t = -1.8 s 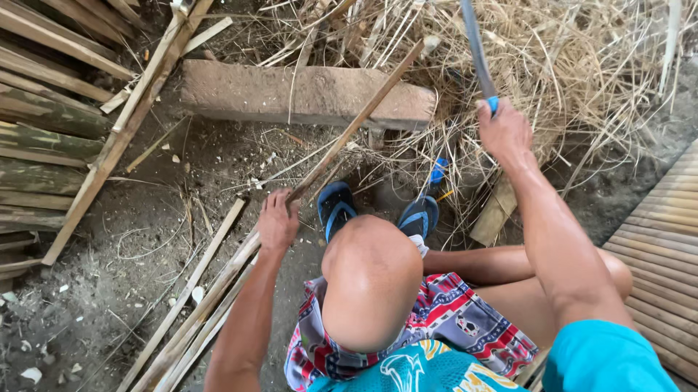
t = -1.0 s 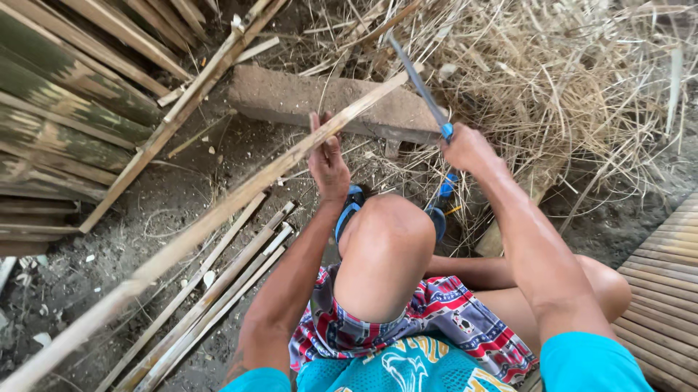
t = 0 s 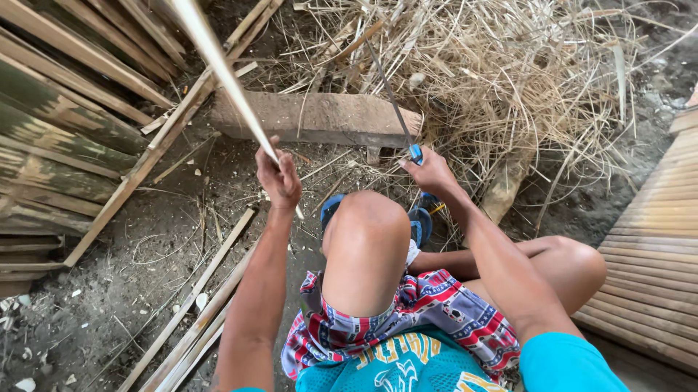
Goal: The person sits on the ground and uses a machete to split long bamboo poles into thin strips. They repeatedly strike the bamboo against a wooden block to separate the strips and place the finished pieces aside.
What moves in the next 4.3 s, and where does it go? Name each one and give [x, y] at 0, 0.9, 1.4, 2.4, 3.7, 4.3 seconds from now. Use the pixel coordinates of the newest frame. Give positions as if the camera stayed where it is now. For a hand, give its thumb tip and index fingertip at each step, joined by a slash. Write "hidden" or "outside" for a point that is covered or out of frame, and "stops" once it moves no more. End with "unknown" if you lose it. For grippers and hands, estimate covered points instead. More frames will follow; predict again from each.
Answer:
machete with blue handle: [396, 109] [429, 102] [384, 118] [374, 127] [335, 182] [343, 153]
long thin bamboo strip: [213, 54] [379, 82] [354, 129] [338, 149] [339, 146] [331, 158]
left hand: [286, 153]/[277, 136] [334, 169]/[326, 157] [309, 210]/[313, 215] [302, 208]/[302, 218] [318, 192]/[312, 193] [310, 190]/[310, 201]
right hand: [401, 162]/[416, 164] [415, 148]/[423, 154] [410, 159]/[420, 163] [406, 149]/[426, 151] [373, 194]/[389, 187] [383, 181]/[400, 179]

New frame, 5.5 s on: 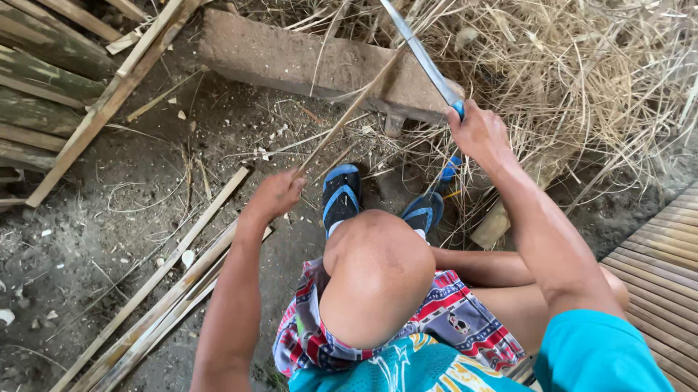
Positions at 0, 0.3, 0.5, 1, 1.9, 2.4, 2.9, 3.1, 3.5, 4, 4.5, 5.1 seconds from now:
machete with blue handle: [425, 62] [407, 72] [349, 124] [350, 152] [426, 78] [389, 106] [418, 75] [362, 133] [364, 120] [405, 85] [453, 60] [400, 78]
long thin bamboo strip: [322, 147] [355, 104] [351, 108] [320, 164] [313, 183] [314, 178] [301, 186] [306, 175] [303, 175] [312, 168] [298, 183] [334, 153]
left hand: [301, 183]/[300, 179] [351, 121]/[357, 116] [338, 129]/[336, 135] [321, 170]/[313, 170] [315, 181]/[314, 172] [315, 178]/[312, 177] [309, 180]/[309, 174] [309, 175]/[314, 162] [302, 182]/[306, 171] [337, 149]/[336, 125] [314, 179]/[311, 160] [366, 128]/[367, 118]
right hand: [448, 112]/[462, 117] [430, 121]/[445, 121] [406, 152]/[423, 147] [402, 173]/[423, 167] [434, 142]/[452, 150] [423, 150]/[444, 150] [447, 133]/[459, 137] [407, 168]/[425, 167] [398, 172]/[416, 168] [429, 140]/[445, 149] [472, 118]/[483, 132] [428, 137]/[444, 140]

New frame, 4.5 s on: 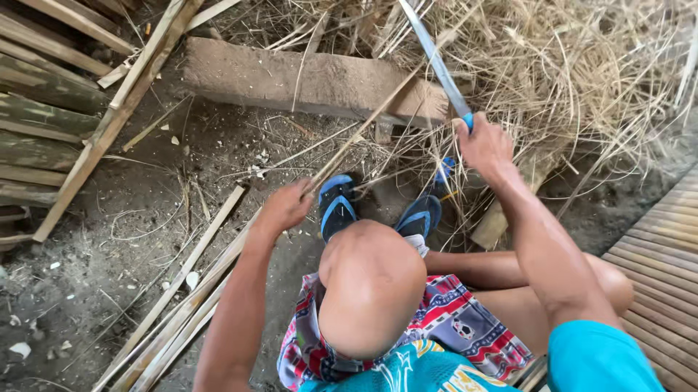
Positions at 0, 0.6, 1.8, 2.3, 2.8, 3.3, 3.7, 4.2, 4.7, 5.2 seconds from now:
machete with blue handle: [438, 68] [387, 89] [396, 97] [391, 112] [370, 112] [439, 73] [373, 115] [424, 75] [460, 71] [442, 82]
long thin bamboo strip: [297, 198] [329, 166] [318, 185] [315, 191] [306, 192] [305, 190] [315, 182] [314, 184] [304, 199] [312, 195]
left hand: [312, 193]/[308, 174] [359, 140]/[359, 129] [325, 186]/[316, 170] [318, 193]/[310, 192] [318, 179]/[315, 184] [336, 171]/[330, 161] [326, 172]/[328, 171] [360, 139]/[353, 120] [311, 200]/[303, 198] [320, 194]/[311, 200]
right hand: [462, 122]/[474, 134] [420, 144]/[436, 145] [429, 151]/[447, 154] [428, 153]/[445, 154] [403, 167]/[420, 163] [459, 119]/[475, 132] [420, 159]/[439, 158] [440, 125]/[457, 134] [469, 121]/[485, 127] [464, 138]/[476, 147]

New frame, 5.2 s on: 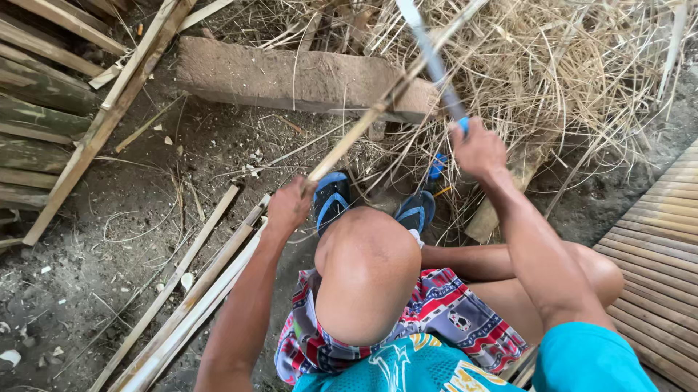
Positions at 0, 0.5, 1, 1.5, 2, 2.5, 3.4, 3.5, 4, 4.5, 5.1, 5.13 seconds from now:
machete with blue handle: [434, 68] [368, 109] [348, 156] [434, 66] [530, 39] [397, 79] [351, 143] [428, 58] [344, 134] [410, 76] [396, 76] [403, 71]
long thin bamboo strip: [305, 185] [310, 186] [311, 176] [315, 174] [292, 193] [307, 189] [302, 176] [290, 181] [314, 167] [298, 173] [299, 180] [299, 180]
left hand: [313, 184]/[304, 190] [325, 173]/[320, 180] [313, 168]/[313, 165] [350, 138]/[349, 112] [294, 204]/[293, 204] [314, 191]/[311, 196] [307, 172]/[300, 175] [290, 190]/[283, 186] [327, 152]/[324, 159] [314, 162]/[309, 152] [316, 168]/[318, 167] [314, 172]/[314, 169]
right hand: [456, 124]/[469, 134] [408, 164]/[425, 161] [398, 179]/[411, 167] [452, 126]/[467, 133] [520, 75]/[519, 95] [441, 131]/[456, 137] [398, 178]/[412, 167] [445, 131]/[459, 134] [386, 176]/[402, 168] [438, 126]/[452, 127] [429, 132]/[445, 133] [432, 131]/[449, 131]

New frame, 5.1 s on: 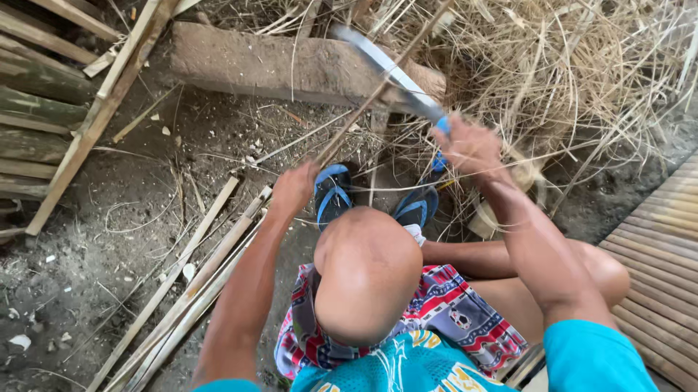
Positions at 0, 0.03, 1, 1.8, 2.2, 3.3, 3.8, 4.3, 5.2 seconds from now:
machete with blue handle: [398, 78] [405, 74] [428, 74] [372, 112] [462, 57] [397, 84] [443, 64] [498, 51] [382, 123]
long thin bamboo strip: [300, 183] [299, 183] [290, 196] [301, 193] [297, 197] [319, 180] [311, 188] stops
left hand: [317, 172]/[319, 170] [315, 175]/[315, 172] [297, 194]/[294, 190] [317, 182]/[311, 184] [301, 199]/[295, 195] [352, 145]/[348, 130] [326, 180]/[323, 164] [308, 189]/[303, 190] [312, 186]/[314, 199]
right hand: [431, 136]/[448, 136] [434, 134]/[451, 134] [447, 135]/[463, 142] [403, 172]/[419, 166] [467, 111]/[480, 124] [428, 140]/[444, 145] [457, 115]/[474, 125] [495, 102]/[498, 116] [441, 141]/[456, 148]

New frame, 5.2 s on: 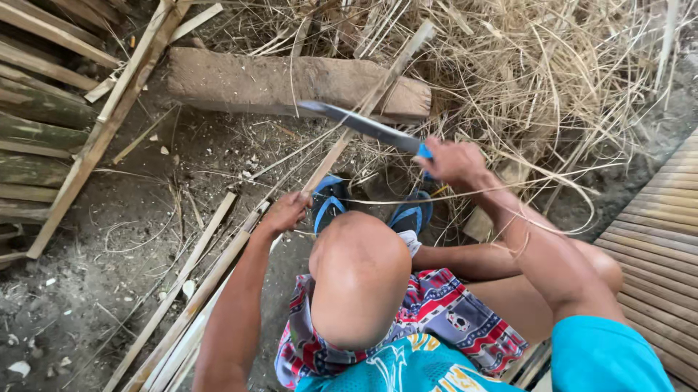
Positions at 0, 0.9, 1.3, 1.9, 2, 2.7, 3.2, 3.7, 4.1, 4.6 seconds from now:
machete with blue handle: [371, 130] [392, 97] [486, 46] [357, 136] [383, 103] [349, 140] [441, 59] [340, 149] [398, 76] [395, 84]
long thin bamboo strip: [301, 196] [300, 204] [296, 201] [298, 185] [299, 186] [307, 183] [286, 194] [297, 188] [277, 208] [271, 222]
left hand: [307, 195]/[309, 208] [311, 193]/[306, 193] [304, 198]/[300, 191] [314, 171]/[305, 174] [314, 174]/[303, 174] [322, 158]/[317, 160] [300, 186]/[293, 184] [308, 170]/[313, 178] [284, 202]/[287, 206] [325, 158]/[316, 142]
right hand: [428, 143]/[443, 149] [429, 149]/[447, 147] [488, 90]/[497, 106] [400, 170]/[417, 162] [421, 143]/[439, 137] [390, 177]/[410, 174] [458, 107]/[474, 118] [384, 185]/[403, 181] [427, 131]/[443, 134] [418, 144]/[438, 135]

